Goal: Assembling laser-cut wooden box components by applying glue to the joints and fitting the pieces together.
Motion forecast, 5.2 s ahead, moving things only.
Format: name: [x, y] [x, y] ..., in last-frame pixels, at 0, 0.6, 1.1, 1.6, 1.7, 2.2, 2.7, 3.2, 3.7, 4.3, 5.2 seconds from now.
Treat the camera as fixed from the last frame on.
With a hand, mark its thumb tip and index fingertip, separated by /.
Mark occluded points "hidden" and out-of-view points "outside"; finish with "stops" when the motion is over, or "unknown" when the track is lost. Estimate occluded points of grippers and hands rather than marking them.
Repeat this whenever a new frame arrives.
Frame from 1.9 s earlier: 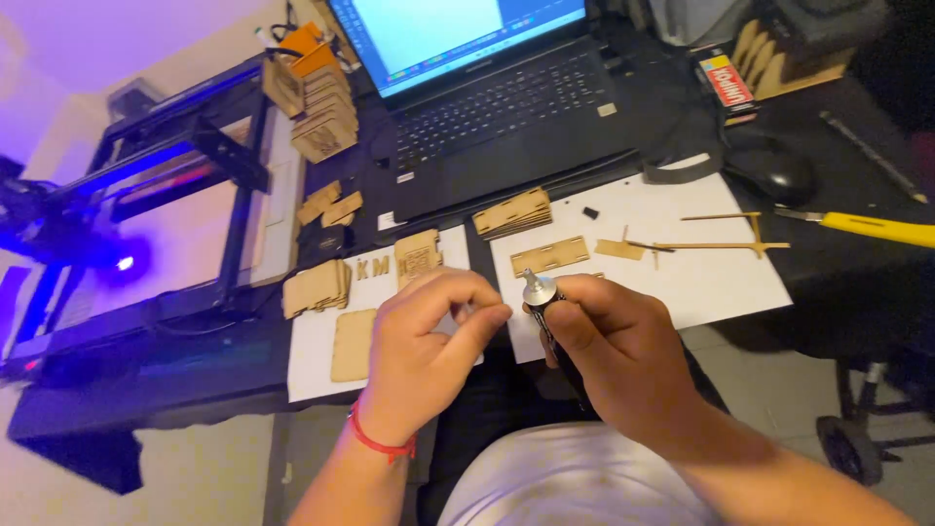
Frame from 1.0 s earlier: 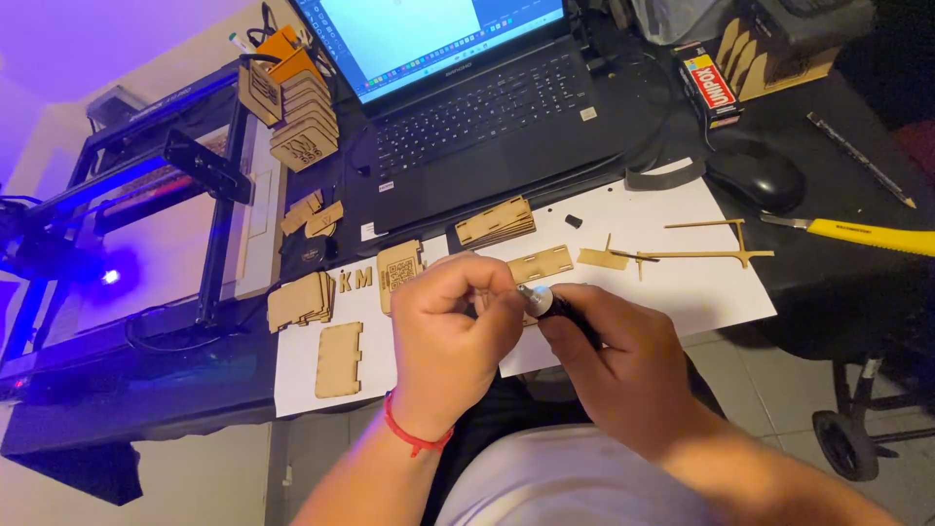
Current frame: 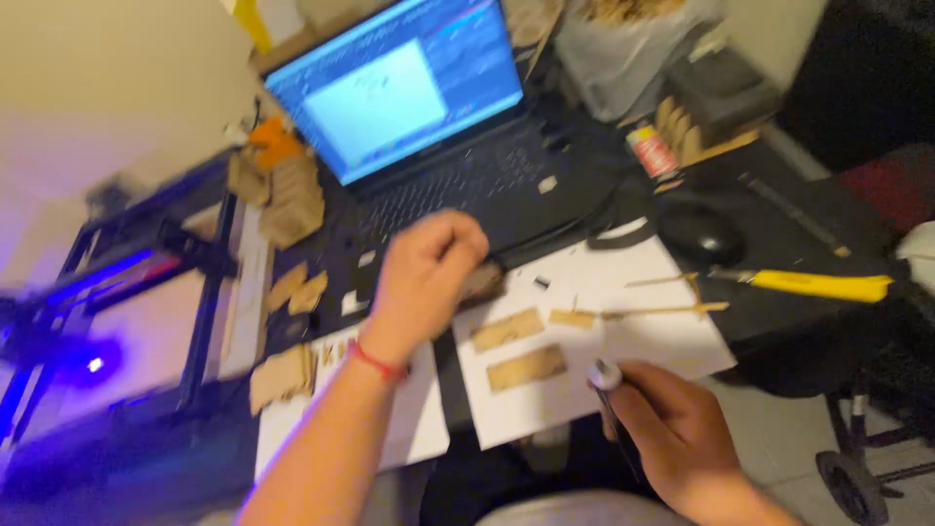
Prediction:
black glue tube: [609, 393] [787, 408] [784, 380] [751, 354] [756, 345] [650, 274] [600, 268] [601, 273] [531, 360] stops
left hand: [475, 245]/[482, 255] outside outside [602, 41]/[581, 47] [583, 72]/[560, 79] [449, 365]/[448, 375] [436, 448]/[439, 458] [429, 420]/[439, 424] [480, 392]/[471, 373] stops
right hand: [611, 384]/[602, 417] [793, 402]/[760, 391] [791, 368]/[761, 364] [757, 361]/[735, 355] [755, 359]/[741, 337] [653, 288]/[639, 265] [609, 273]/[592, 258] [596, 289]/[588, 270] [541, 372]/[539, 348] [540, 373]/[542, 354] [543, 369]/[542, 358]

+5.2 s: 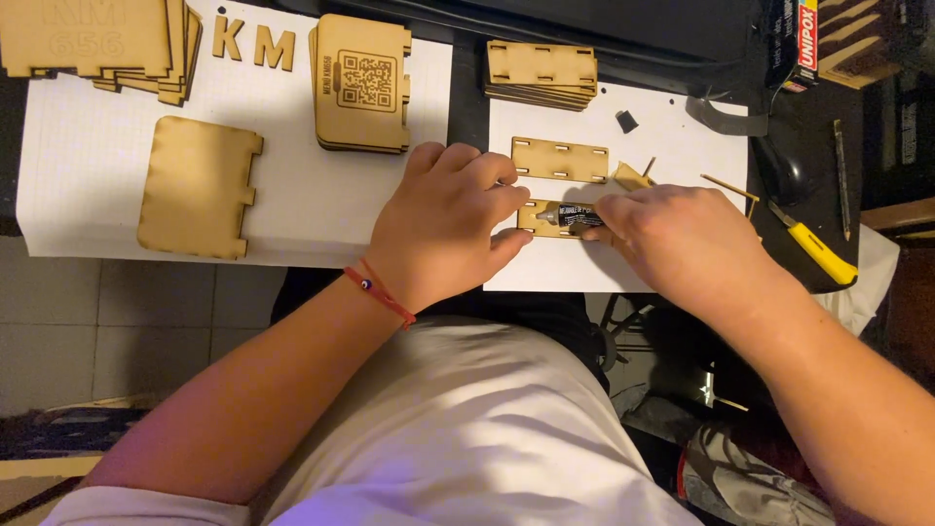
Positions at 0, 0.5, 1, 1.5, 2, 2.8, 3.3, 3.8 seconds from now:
black glue tube: [579, 216] [580, 217] [590, 216] [595, 219] [604, 220] [615, 224] [624, 222] [637, 224]
right hand: [607, 233]/[604, 217] [612, 228]/[607, 217] [617, 233]/[620, 220] [630, 236]/[628, 226] [639, 235]/[629, 224] [643, 238]/[633, 223] [654, 238]/[651, 229] [675, 239]/[667, 233]

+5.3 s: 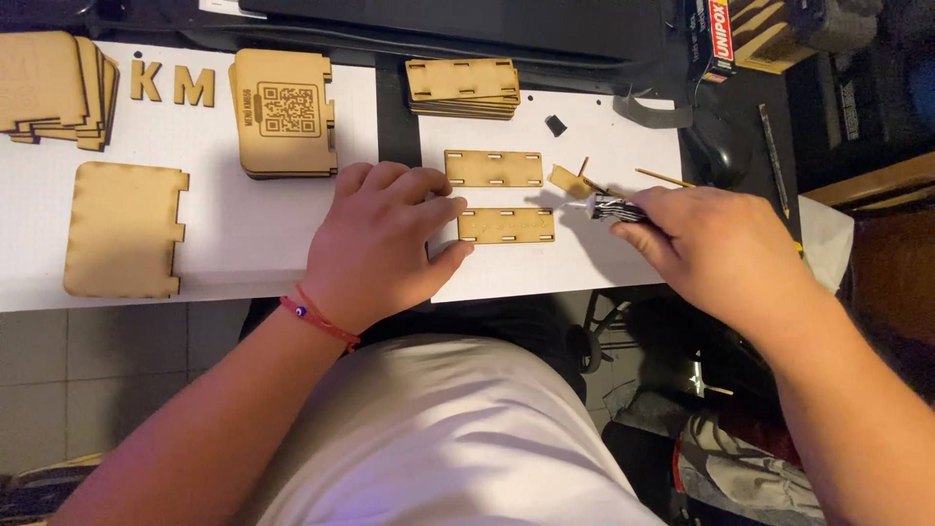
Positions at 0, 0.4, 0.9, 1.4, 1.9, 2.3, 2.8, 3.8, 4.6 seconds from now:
black glue tube: [618, 209] [710, 171] [793, 123] [892, 68] [587, 225] [566, 240] [552, 226] [665, 151] [624, 146]
left hand: [464, 245]/[456, 216] [462, 246]/[457, 215] [458, 242]/[457, 212] [458, 242]/[455, 216] [459, 239]/[455, 218] [460, 239]/[457, 216] [457, 240]/[453, 219] [465, 241]/[472, 203] [469, 238]/[478, 210]
right hand: [622, 235]/[634, 212] [696, 196]/[691, 171] unknown

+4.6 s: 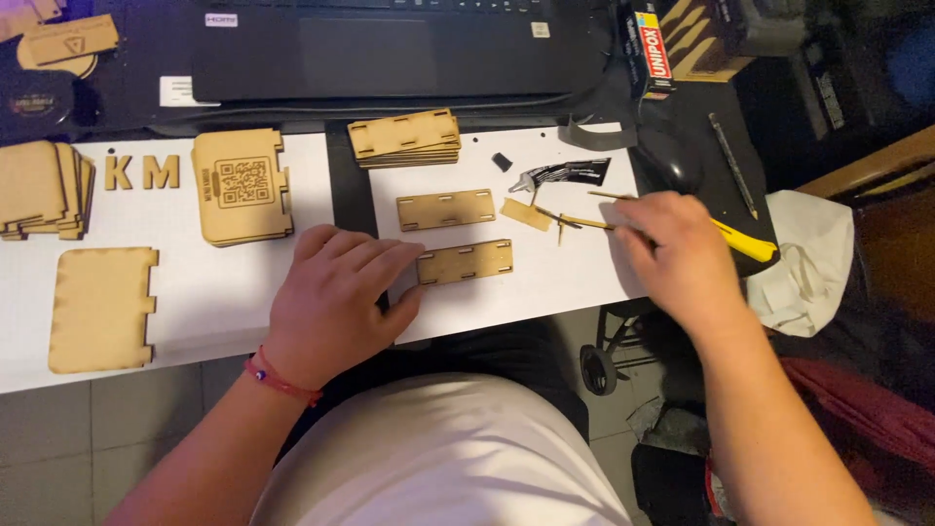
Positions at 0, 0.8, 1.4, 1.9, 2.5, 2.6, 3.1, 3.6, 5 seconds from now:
thin wooden scrap stick: [596, 225] [596, 225] [622, 245] [674, 240] [674, 241] [679, 238] [638, 224] [551, 171] [435, 234]
left hand: [414, 280]/[418, 254] [419, 290]/[423, 253] [421, 288]/[426, 259] [559, 314]/[565, 285] [692, 304]/[644, 329] [692, 299]/[647, 331] [650, 271]/[605, 300] [567, 217]/[524, 263] [455, 289]/[423, 313]
right hand: [621, 230]/[611, 208] [714, 213]/[704, 194] [663, 227]/[652, 210] [721, 262]/[725, 265] [665, 302]/[694, 354] [676, 301]/[689, 354] [637, 290]/[642, 329] [696, 278]/[657, 285] outside

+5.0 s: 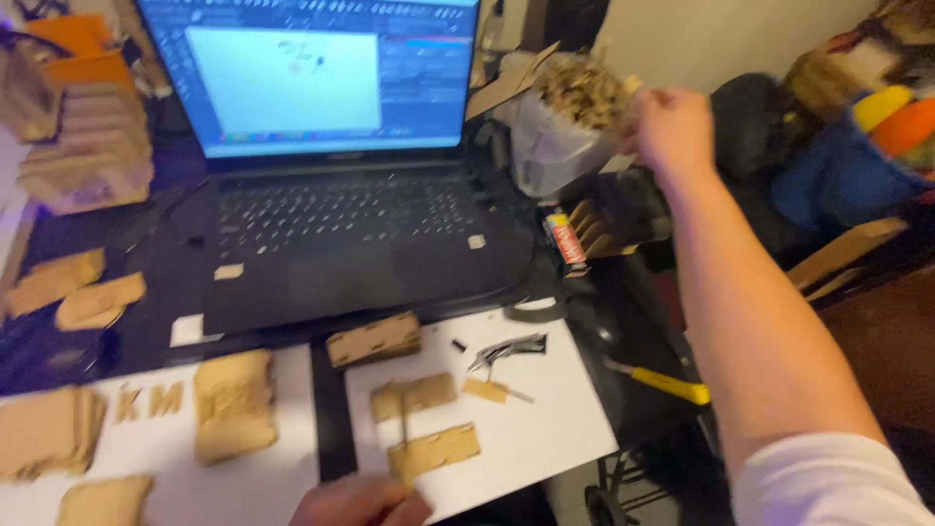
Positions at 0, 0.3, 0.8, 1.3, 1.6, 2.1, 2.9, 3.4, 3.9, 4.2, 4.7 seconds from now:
slotted rectangular wooden plate: [434, 450] [434, 450] [434, 450] [434, 450] [434, 450] [434, 450] [434, 450] [434, 450] [467, 469] [487, 460] [452, 452]
thin wooden scrap stick: [405, 431] [485, 410] hidden hidden hidden hidden [625, 478] [515, 450] [535, 455] [550, 459] [582, 468]
left hand: [423, 487]/[396, 517] [490, 459]/[462, 491] [546, 493]/[519, 506] outside outside [604, 132]/[583, 154] [434, 373]/[431, 362] [395, 483]/[387, 451] outside/[391, 480] outside/[405, 488] outside/[383, 500]
right hand: [648, 93]/[631, 105] [508, 401]/[470, 401] [552, 492]/[556, 493] outside outside [657, 483]/[634, 460] [632, 487]/[606, 466] [526, 462]/[504, 437] [515, 485]/[516, 435] [540, 471]/[534, 418] [582, 487]/[573, 452]

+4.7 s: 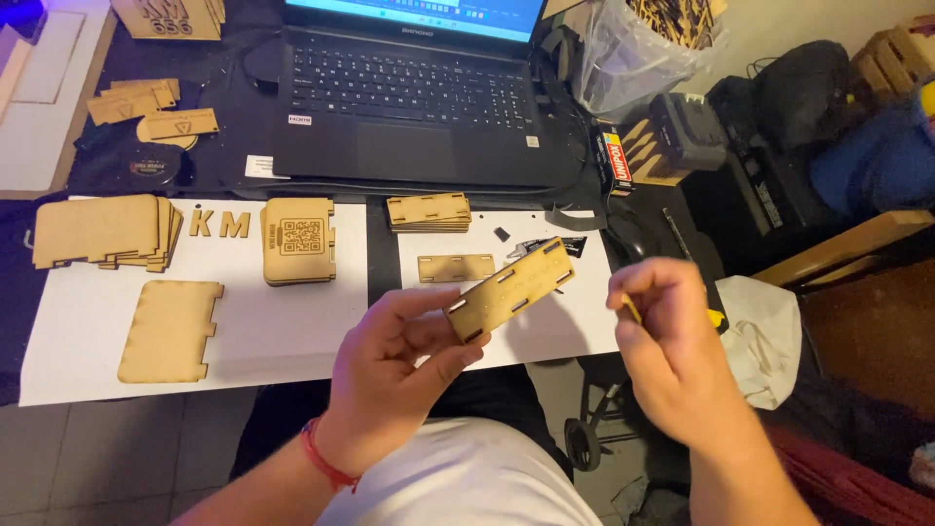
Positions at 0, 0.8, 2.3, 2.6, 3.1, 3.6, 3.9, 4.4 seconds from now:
slotted rectangular wooden plate: [510, 289] [503, 309] [510, 340] [516, 341] [517, 347] [513, 348] [515, 353] [519, 364]
thin wooden scrap stick: [631, 308] [601, 318] [581, 333] [567, 350] [570, 356] [586, 363] [612, 348] [612, 363]
left hand: [476, 352]/[458, 301] [453, 345]/[447, 289] [454, 356]/[459, 306] [457, 359]/[465, 308] [458, 362]/[466, 309] [453, 361]/[463, 311] [455, 364]/[463, 311] [461, 358]/[478, 311]
right hand: [627, 325]/[626, 294] [625, 325]/[626, 312] [609, 347]/[604, 331] [616, 354]/[602, 342] [618, 359]/[611, 349] [621, 370]/[624, 367] [651, 357]/[657, 354] [660, 350]/[636, 338]

